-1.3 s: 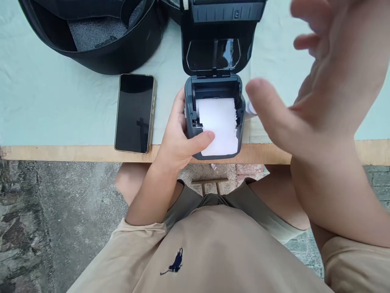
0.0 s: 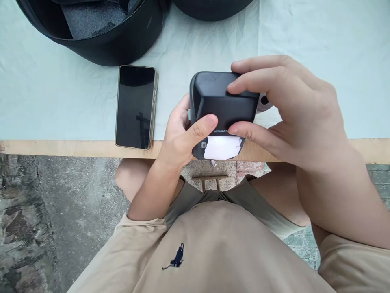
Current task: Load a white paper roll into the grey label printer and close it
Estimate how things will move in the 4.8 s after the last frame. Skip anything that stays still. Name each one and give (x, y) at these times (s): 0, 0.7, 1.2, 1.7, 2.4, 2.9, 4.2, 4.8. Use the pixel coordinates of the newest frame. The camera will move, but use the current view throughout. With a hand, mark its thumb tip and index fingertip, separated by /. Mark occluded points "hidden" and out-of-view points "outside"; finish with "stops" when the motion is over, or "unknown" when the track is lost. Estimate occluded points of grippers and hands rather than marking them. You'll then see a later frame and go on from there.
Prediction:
grey label printer: (222, 114) (222, 111) (226, 112) (223, 104) (221, 102) (223, 103) stops
thin paper roll with wide black core: (222, 147) (222, 142) (222, 141) (223, 113) (272, 74) (347, 55) (324, 62) (324, 62)
thick paper roll with narrow core: (264, 102) (264, 102) (264, 102) (264, 102) (264, 102) (264, 102) (292, 85) (238, 100)
left hand: (213, 101)/(217, 92) (184, 86)/(210, 87) (186, 88)/(220, 78) (197, 91)/(216, 72) (196, 92)/(214, 74) (198, 91)/(217, 73) (197, 92)/(216, 74) (204, 98)/(212, 81)
right hand: (233, 127)/(225, 94) (237, 125)/(232, 78) (250, 127)/(244, 81) (265, 74)/(281, 75) (281, 90)/(299, 36) (294, 85)/(324, 52) (285, 95)/(273, 73) (237, 115)/(229, 76)

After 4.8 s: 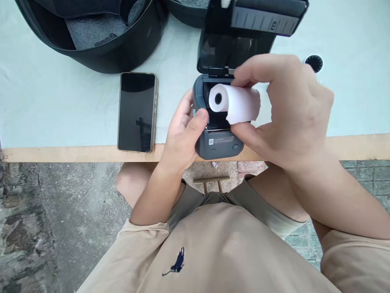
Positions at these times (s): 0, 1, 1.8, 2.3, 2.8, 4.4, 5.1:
grey label printer: (221, 107) (220, 106) (212, 103) (211, 101) (223, 104) (219, 114) (219, 114)
thick paper roll with narrow core: (235, 103) (223, 107) (215, 113) (215, 114) (223, 122) (223, 146) (218, 146)
left hand: (203, 102)/(210, 85) (205, 103)/(212, 82) (218, 127)/(203, 89) (216, 119)/(200, 88) (224, 132)/(209, 90) (172, 99)/(210, 91) (176, 93)/(211, 96)
right hand: (236, 116)/(226, 80) (239, 110)/(228, 113) (228, 128)/(239, 73) (227, 141)/(234, 79) (274, 70)/(257, 14) (248, 110)/(236, 64) (228, 142)/(232, 60)

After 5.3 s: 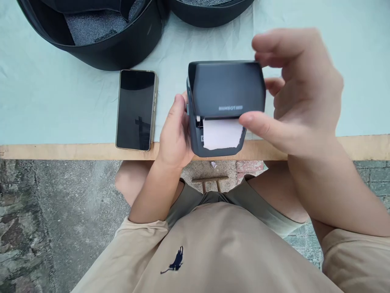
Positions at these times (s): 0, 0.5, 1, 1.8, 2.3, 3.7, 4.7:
grey label printer: (222, 109) (226, 106) (224, 106) (220, 102) stops
thin paper roll with wide black core: (312, 66) (312, 66) (312, 66) (312, 66) (312, 66) hidden (223, 96)
thick paper roll with narrow core: (222, 134) (227, 118) (227, 117) (329, 48) (262, 96) (264, 91) (264, 91)
left hand: (175, 89)/(211, 89) (199, 96)/(218, 82) (200, 97)/(219, 84) (190, 91)/(217, 90) (190, 94)/(216, 94) (193, 94)/(215, 87) (200, 96)/(219, 86)
right hand: (239, 119)/(250, 41) (309, 30)/(299, 34) (233, 113)/(224, 100) (323, 55)/(310, 62) (248, 114)/(258, 72) unknown

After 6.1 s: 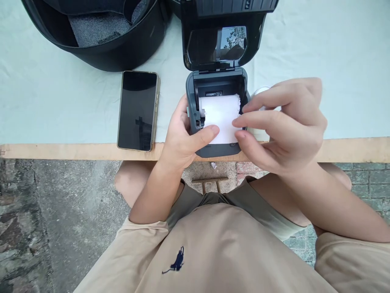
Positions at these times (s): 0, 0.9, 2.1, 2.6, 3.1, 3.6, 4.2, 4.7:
grey label printer: (217, 104) (223, 102) (224, 116) (220, 112) (227, 107) (226, 109) (230, 112) (227, 110)
thin paper roll with wide black core: (220, 116) (222, 121) (225, 147) (223, 142) (223, 128) (227, 119) (236, 117) (344, 59)
left hand: (219, 128)/(211, 98) (222, 129)/(210, 95) (192, 96)/(219, 93) (176, 93)/(208, 93) (188, 98)/(213, 93) (202, 103)/(220, 91) (211, 104)/(229, 91) (199, 100)/(223, 87)
right hand: (238, 132)/(237, 125) (254, 96)/(238, 66) (238, 125)/(227, 100) (237, 128)/(227, 88) (256, 104)/(266, 71) (248, 111)/(245, 102) (243, 126)/(240, 107) (344, 66)/(341, 45)

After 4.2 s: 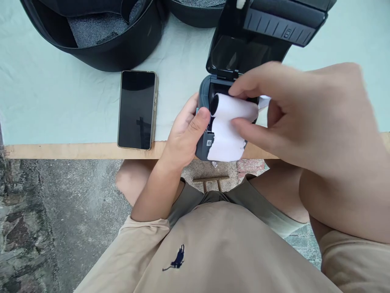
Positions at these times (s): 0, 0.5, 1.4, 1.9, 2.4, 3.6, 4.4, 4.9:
grey label printer: (227, 109) (224, 107) (222, 105) (222, 107) (222, 104) (214, 99) (213, 97) (216, 98)
thin paper roll with wide black core: (233, 114) (341, 53) (314, 66) stops
thick paper roll with narrow core: (264, 102) (264, 102) (261, 93) (261, 94) hidden (215, 105) (216, 110) (219, 114)
left hand: (207, 101)/(225, 88) (196, 97)/(219, 84) (196, 95)/(218, 91) (195, 94)/(216, 92) (199, 95)/(220, 92) (202, 102)/(209, 87) (216, 127)/(204, 93) (217, 132)/(207, 91)
right hand: (240, 122)/(236, 104) (341, 60)/(338, 39) (248, 113)/(249, 78) (242, 105)/(244, 78) unknown

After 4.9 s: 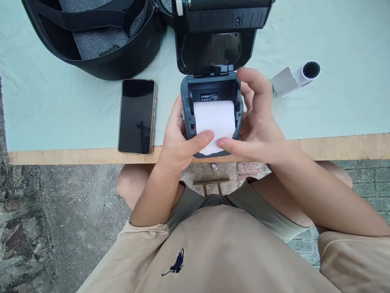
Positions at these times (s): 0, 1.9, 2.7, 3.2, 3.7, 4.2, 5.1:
grey label printer: (211, 106) (216, 116) (215, 116) (214, 115) (216, 114) (218, 116) (219, 110)
thick paper roll with narrow core: (214, 120) (217, 148) (216, 148) (216, 147) (218, 143) (215, 142) (222, 122)
left hand: (213, 137)/(203, 98) (200, 119)/(205, 95) (202, 115)/(206, 96) (194, 112)/(206, 96) (179, 99)/(208, 99) (183, 96)/(209, 95) (201, 108)/(211, 86)
right hand: (220, 147)/(236, 77) (225, 209)/(220, 222) (199, 270)/(184, 260) (202, 270)/(196, 259) (262, 115)/(237, 115) (234, 129)/(233, 84) (229, 114)/(227, 110)

